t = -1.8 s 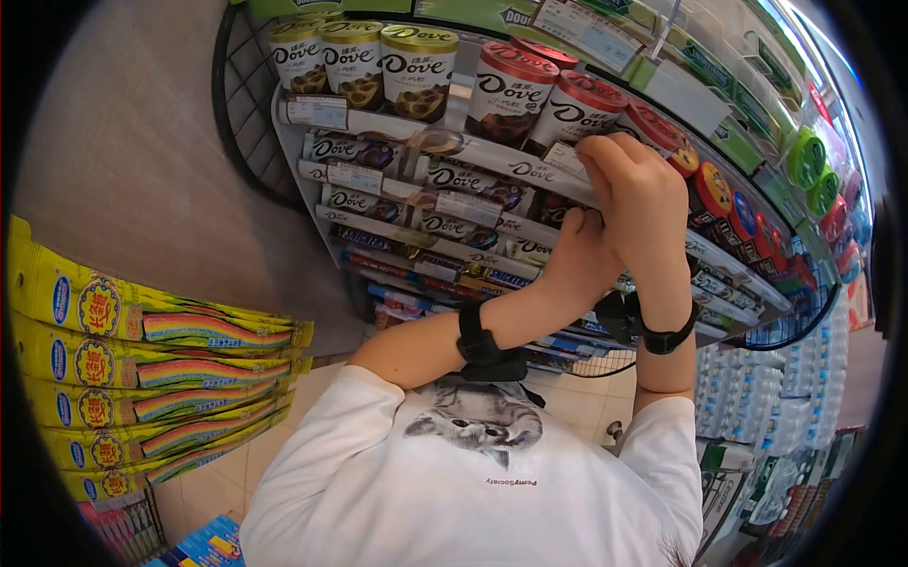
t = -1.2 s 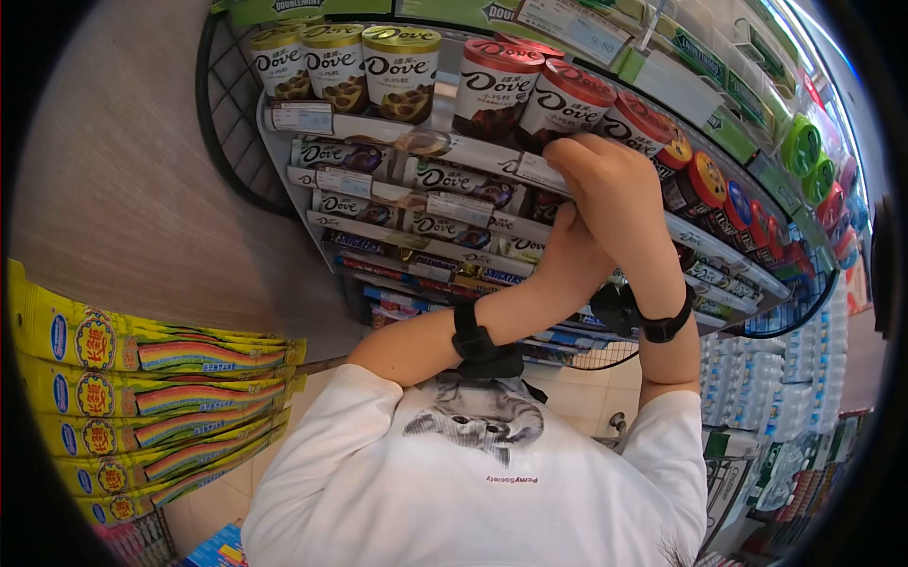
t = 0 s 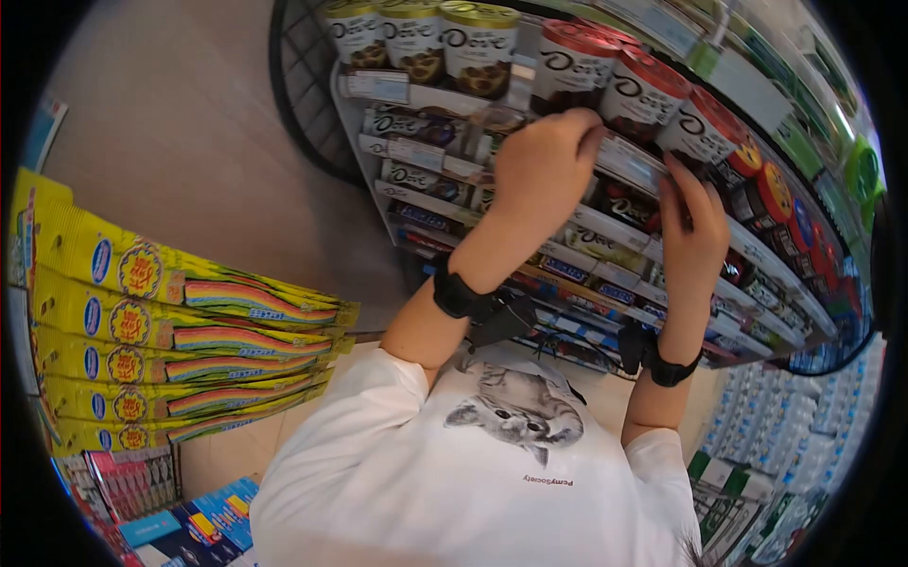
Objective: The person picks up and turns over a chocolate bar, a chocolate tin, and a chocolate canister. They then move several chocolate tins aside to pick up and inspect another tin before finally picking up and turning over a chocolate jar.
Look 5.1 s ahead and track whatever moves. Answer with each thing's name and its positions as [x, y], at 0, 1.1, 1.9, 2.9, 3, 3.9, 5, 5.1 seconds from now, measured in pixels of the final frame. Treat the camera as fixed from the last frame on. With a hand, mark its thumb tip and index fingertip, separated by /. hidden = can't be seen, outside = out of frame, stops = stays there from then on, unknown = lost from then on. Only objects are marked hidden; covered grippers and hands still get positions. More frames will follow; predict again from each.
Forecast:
left hand: [600, 132]/[591, 123] [601, 139]/[591, 132] [607, 160]/[602, 122] [707, 307]/[737, 297] [713, 304]/[742, 292] [749, 332]/[775, 322] [737, 190]/[764, 152] [740, 191]/[768, 155]
right hand: [665, 185]/[668, 160] [669, 170]/[670, 161] [667, 216]/[681, 200] [704, 364]/[722, 352] [706, 360]/[725, 347] [785, 495]/[840, 425] [760, 211]/[789, 184] [763, 214]/[789, 188]

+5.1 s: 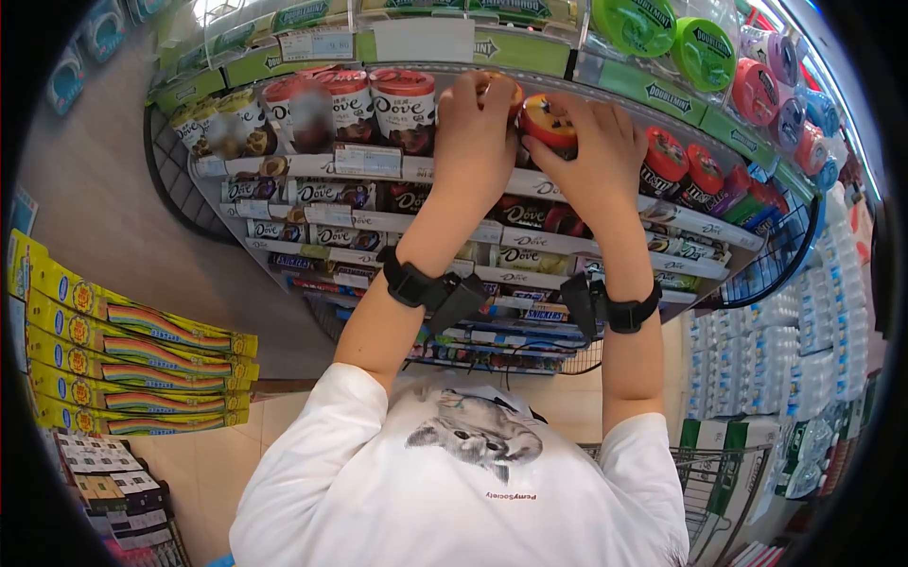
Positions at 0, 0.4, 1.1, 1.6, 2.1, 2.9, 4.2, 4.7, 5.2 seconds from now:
M&M's jar with yellow-topped lid: [491, 103] [498, 109] [451, 158] [534, 246] [504, 278] [515, 282] [556, 277] [547, 265] [520, 236]
left hand: [504, 136]/[509, 84] [508, 135]/[502, 69] [409, 180]/[354, 113] [523, 214]/[533, 162] [510, 283]/[521, 226] [529, 254]/[540, 226] [525, 335]/[548, 214] [535, 307]/[551, 210] [516, 281]/[506, 181]
right hand: [534, 144]/[554, 102] [540, 146]/[560, 102] [545, 260]/[598, 179] [610, 229]/[516, 233] [589, 260]/[494, 282] [541, 295]/[515, 250] [519, 338]/[587, 225] [516, 292]/[592, 211] [528, 287]/[577, 205]

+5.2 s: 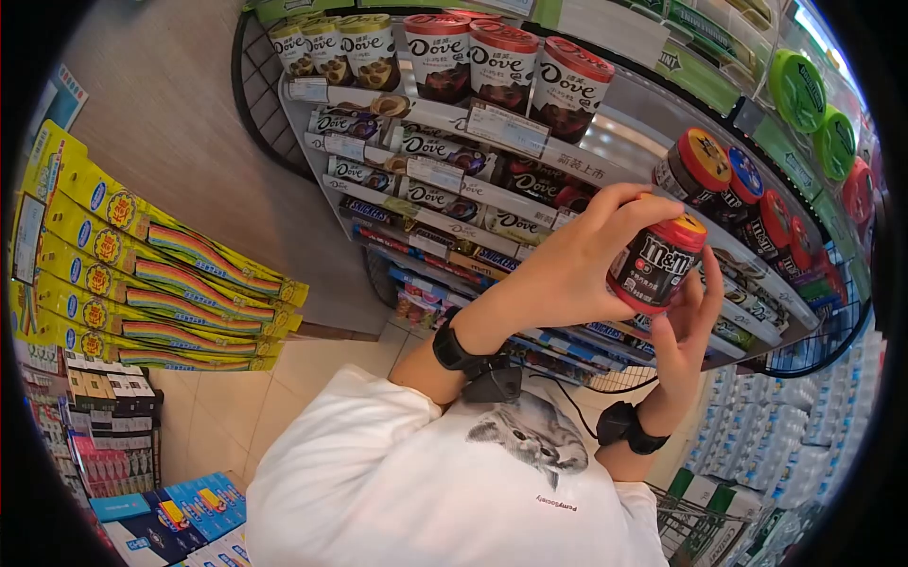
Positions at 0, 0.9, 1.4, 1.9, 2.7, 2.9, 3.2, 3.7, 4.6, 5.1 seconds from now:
M&M's jar with yellow-topped lid: [657, 261] [651, 276] [647, 285] [669, 280] [666, 284] [671, 288] [683, 279] [665, 258] [645, 274] [667, 284]
left hand: [641, 305]/[675, 207] [651, 337]/[657, 217] [655, 325]/[645, 229] [639, 353]/[696, 248] [643, 356]/[676, 218] [640, 361]/[678, 218] [653, 333]/[675, 201] [629, 317]/[666, 204] [641, 330]/[639, 168] [623, 359]/[659, 197]
right hand: [649, 313]/[706, 245] [677, 330]/[699, 248] [682, 324]/[688, 253] [652, 351]/[716, 266] [669, 346]/[717, 264] [646, 365]/[732, 275] [637, 337]/[721, 265] [679, 388]/[724, 272] [633, 357]/[696, 260] [633, 306]/[712, 303]

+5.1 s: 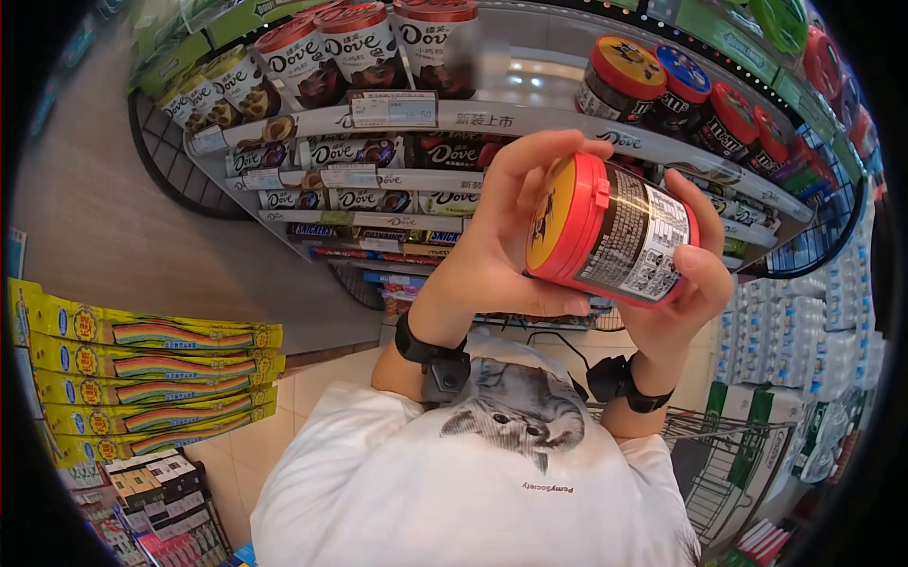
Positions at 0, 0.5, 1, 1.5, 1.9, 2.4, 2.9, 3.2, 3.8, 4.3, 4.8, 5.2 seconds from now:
M&M's jar with yellow-topped lid: [613, 231] [570, 259] [575, 272] [568, 245] [609, 226] [624, 257] [633, 266] [670, 265] [669, 254] [624, 224] [537, 261] [473, 209]
left hand: [583, 333]/[568, 128] [492, 226]/[575, 150] [510, 225]/[583, 168] [472, 179]/[576, 148] [548, 204]/[566, 132] [621, 351]/[628, 175] [608, 354]/[639, 183] [647, 341]/[683, 225] [641, 307]/[661, 271] [590, 281]/[606, 226] [518, 292]/[498, 275] [478, 263]/[434, 208]
right hand: [584, 263]/[677, 243] [558, 354]/[595, 316] [572, 351]/[609, 332] [591, 365]/[691, 269] [569, 277]/[666, 219] [705, 307]/[658, 192] [708, 242]/[630, 195] [697, 319]/[645, 209] [686, 317]/[700, 201] [621, 280]/[672, 178] [518, 360]/[630, 198] [500, 236]/[535, 144]

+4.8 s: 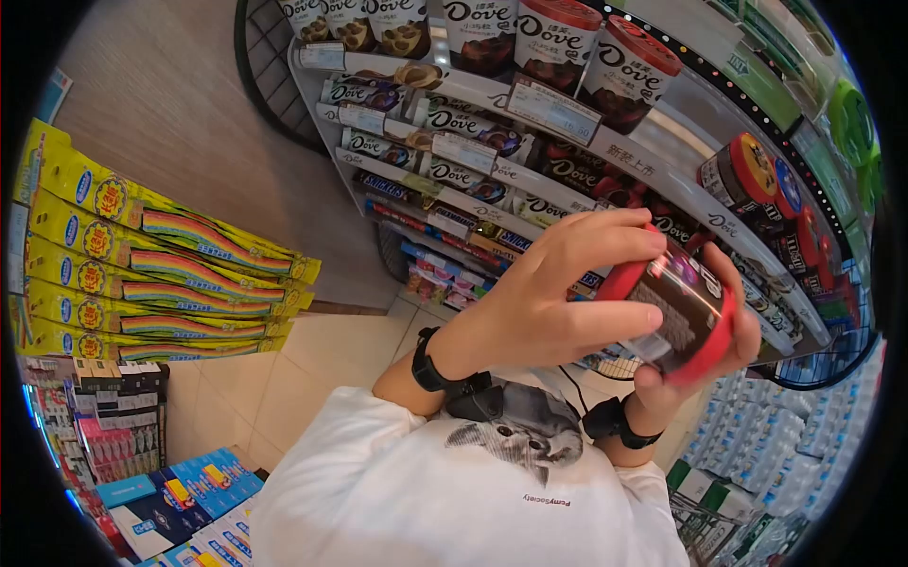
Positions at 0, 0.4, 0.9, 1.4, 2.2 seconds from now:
white price tag: [553, 111] [553, 111] [544, 107] [546, 108] [770, 320]
M&M's jar with yellow-topped lid: [667, 309] [609, 238] [514, 193] [501, 188] [649, 251]
left hand: [624, 326]/[650, 313] [589, 287]/[597, 228] [513, 251]/[475, 154] [496, 245]/[463, 148] [624, 301]/[649, 206]
right hand: [631, 388]/[743, 285] [631, 274]/[667, 201] [572, 105]/[589, 110] [574, 97]/[580, 99] [769, 328]/[774, 302]

